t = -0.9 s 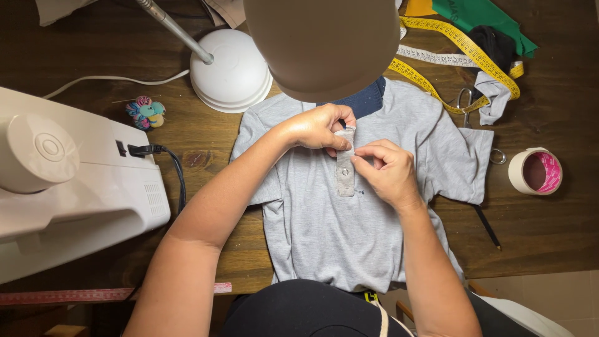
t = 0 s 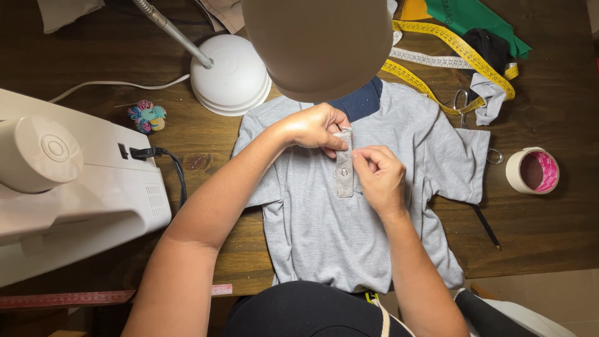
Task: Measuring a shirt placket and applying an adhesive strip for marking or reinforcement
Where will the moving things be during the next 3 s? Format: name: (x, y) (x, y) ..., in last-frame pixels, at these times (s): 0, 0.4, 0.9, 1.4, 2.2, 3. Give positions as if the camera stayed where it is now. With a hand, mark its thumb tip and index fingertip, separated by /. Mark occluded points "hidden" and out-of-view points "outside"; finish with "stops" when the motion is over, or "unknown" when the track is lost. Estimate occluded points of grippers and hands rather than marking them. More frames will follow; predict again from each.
right hand: (355, 154)/(355, 152) (358, 147)/(356, 147) (356, 150)/(353, 150) (354, 147)/(353, 147) (355, 144)/(354, 145) (359, 137)/(358, 140)

